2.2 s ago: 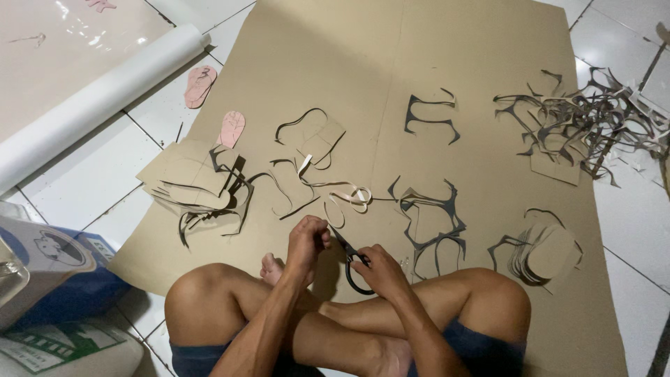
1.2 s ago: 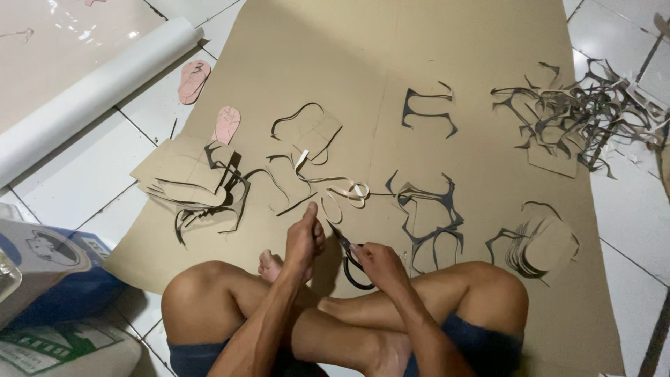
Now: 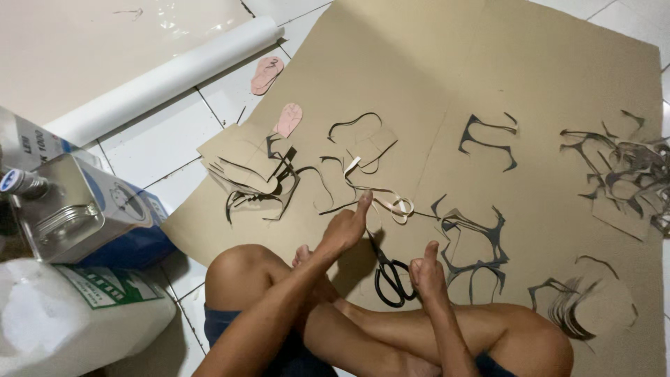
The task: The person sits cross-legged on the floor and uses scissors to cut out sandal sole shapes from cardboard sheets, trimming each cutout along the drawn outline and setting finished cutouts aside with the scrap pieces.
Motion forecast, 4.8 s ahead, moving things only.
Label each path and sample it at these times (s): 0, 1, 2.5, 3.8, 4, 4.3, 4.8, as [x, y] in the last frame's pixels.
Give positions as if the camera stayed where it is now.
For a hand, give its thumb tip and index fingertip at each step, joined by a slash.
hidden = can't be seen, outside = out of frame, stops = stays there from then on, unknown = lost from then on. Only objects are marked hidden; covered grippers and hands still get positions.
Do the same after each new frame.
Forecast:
black scissors: [385, 268] [385, 262] outside [436, 351] [425, 374] outside outside
cardboard piece with one sole outline: [374, 145] [378, 139] [373, 220] [387, 311] [388, 318] [394, 349] [398, 365]
tan sole cutout: [354, 130] [354, 130] [650, 336] [606, 307] stops
left hand: [369, 191]/[358, 235] [381, 159]/[356, 131] [359, 233]/[357, 224] [378, 279]/[379, 276] [380, 279]/[389, 273] [392, 308]/[379, 325] [398, 330]/[396, 341]
right hand: [437, 239]/[423, 280] [387, 282]/[395, 274] [637, 368]/[645, 366] [406, 372]/[403, 367] outside outside/[394, 348] outside/[394, 354]

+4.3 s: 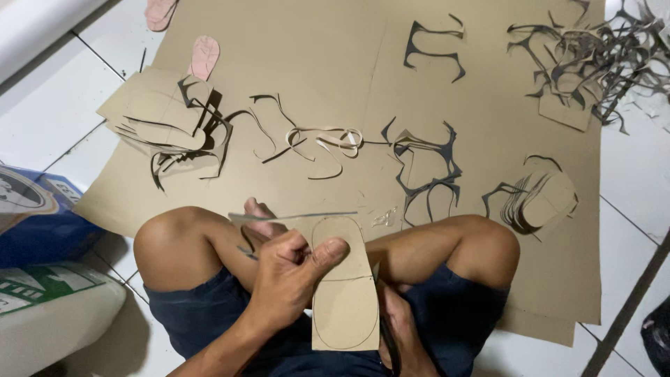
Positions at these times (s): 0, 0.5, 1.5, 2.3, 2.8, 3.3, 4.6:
black scissors: [385, 327] [386, 326] [378, 314] [375, 318] [371, 317] [371, 310] [376, 308]
cardboard piece with one sole outline: [343, 283] [346, 301] [338, 320] [322, 332] [305, 331] [288, 295] [294, 274]
left hand: [339, 244]/[331, 262] [345, 264]/[347, 274] [345, 277]/[325, 305] [344, 290]/[292, 310] [342, 291]/[283, 292] [333, 269]/[331, 270] [327, 274]/[324, 244]
right hand: [368, 311]/[355, 279] [361, 313]/[355, 284] [360, 326]/[352, 296] [357, 336]/[349, 306] [356, 340]/[360, 326] [355, 336]/[354, 325] [369, 334]/[354, 311]

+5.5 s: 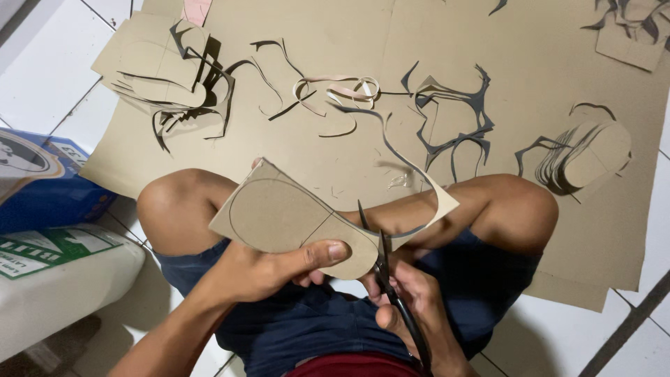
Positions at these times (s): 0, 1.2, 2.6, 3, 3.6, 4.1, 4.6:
black scissors: [386, 281] [381, 280] [402, 311] [410, 320] [399, 306] [391, 285] [388, 284]
cardboard piece with one sole outline: [298, 225] [303, 209] [343, 241] [354, 253] [354, 277] [350, 293] [338, 298]
left hand: [340, 245]/[339, 242] [336, 244]/[333, 235] [348, 244]/[351, 271] [357, 254]/[366, 268] [343, 247]/[359, 252] [345, 257]/[360, 267] [342, 265]/[354, 271]
right hand: [385, 319]/[366, 284] [383, 328]/[358, 284] [367, 302]/[363, 280] [375, 301]/[376, 290] [374, 297]/[368, 286] [377, 297]/[364, 273] [370, 304]/[362, 275]

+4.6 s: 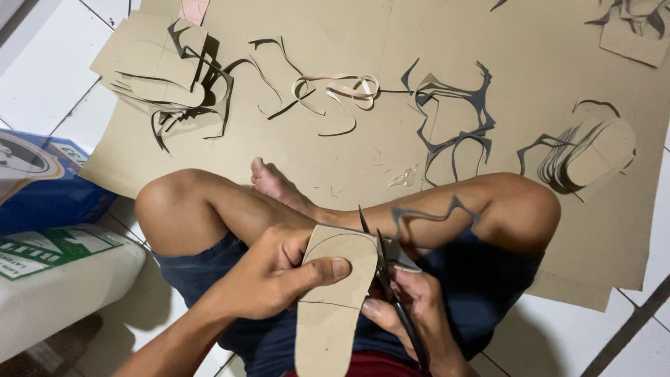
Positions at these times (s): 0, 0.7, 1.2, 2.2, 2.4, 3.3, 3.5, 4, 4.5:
black scissors: [386, 285] [390, 273] [387, 277] [383, 283] [383, 281] [377, 288] [378, 291] [391, 273] [404, 280]
cardboard piece with one sole outline: [335, 299] [314, 266] [308, 264] [292, 250] [296, 255] [300, 252] [301, 250] [301, 243] [373, 231]
left hand: [340, 267]/[352, 272] [347, 242]/[344, 206] [330, 254]/[344, 224] [321, 250]/[324, 251] [324, 258]/[321, 255] [319, 267]/[317, 257] [319, 267]/[322, 261] [314, 260]/[333, 238] [359, 241]/[366, 212]
right hand: [369, 305]/[361, 276] [374, 308]/[369, 286] [380, 305]/[365, 274] [378, 324]/[367, 299] [379, 319]/[366, 290] [377, 339]/[367, 305] [374, 342]/[378, 315] [379, 306]/[381, 290] [386, 248]/[363, 259]

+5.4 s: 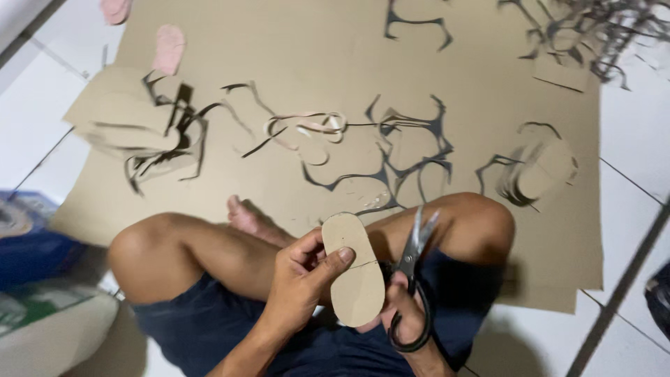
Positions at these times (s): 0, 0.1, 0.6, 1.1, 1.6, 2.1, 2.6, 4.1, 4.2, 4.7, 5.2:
black scissors: [408, 274] [424, 282] [563, 219] [407, 196] [386, 198] [377, 202] [353, 180] [563, 234] [564, 233] [557, 220] [553, 213]
cardboard piece with one sole outline: [352, 269] [359, 270] [550, 160] stops
square cardboard sheet with two sole outlines: [131, 105] [131, 105] [131, 105] [131, 105] [101, 105] [158, 68] [292, 164] [524, 175] [526, 174] [513, 168] [511, 163]
curled beige ribbon strip: [314, 126] [314, 126] [314, 126] [314, 126] [314, 126] [314, 126] [314, 126] [346, 125] [345, 128] [363, 112] [263, 49]
left hand: [345, 253]/[352, 238] [360, 256]/[366, 240] [350, 234]/[355, 222] [263, 162]/[256, 138] [137, 113]/[97, 124] [143, 73]/[123, 59] [264, 151]/[267, 142] [376, 202]/[357, 150] [358, 195]/[345, 157] [369, 90]/[361, 91] [283, 77]/[245, 18]
right hand: [388, 269]/[378, 271] [387, 290]/[386, 283] [543, 204]/[538, 212] [399, 206]/[389, 208] [371, 209]/[378, 212] [366, 215]/[370, 216] [335, 188]/[342, 191] [525, 223]/[533, 222] [538, 223]/[534, 217] [522, 208]/[521, 209] [519, 204]/[517, 206]

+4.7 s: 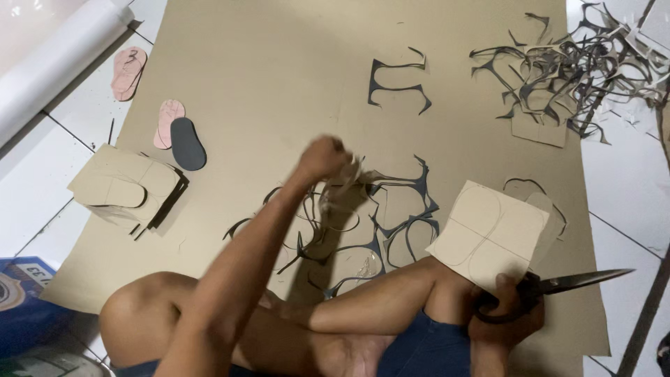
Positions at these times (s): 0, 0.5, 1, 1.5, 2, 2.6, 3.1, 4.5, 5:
black scissors: [539, 288] [534, 280] [531, 287] [533, 294] [470, 277] [327, 334] [332, 358] [351, 361] [357, 361]
square cardboard sheet with two sole outlines: [489, 236] [486, 231] [483, 237] [488, 237] [413, 236] [245, 249] [261, 284] [287, 319] [294, 346]
curled beige ribbon strip: [349, 173] [255, 121] [241, 125] stops
bunch of dark cardboard trimmings: [389, 209] [389, 209] [392, 212] [454, 138] [444, 137] stops
left hand: [352, 156]/[345, 156] [271, 147]/[235, 101] [409, 263]/[392, 209] [477, 67]/[483, 30] [368, 252]/[378, 289] [267, 287]/[275, 312] [271, 327]/[274, 358] [281, 336]/[292, 353] [275, 334]/[293, 341]
right hand: [503, 274]/[503, 274] [500, 271]/[499, 271] [498, 279]/[500, 280] [508, 283]/[507, 283] [442, 275]/[451, 265] [322, 367]/[313, 330] outside/[319, 349] outside [336, 373]/[334, 353]

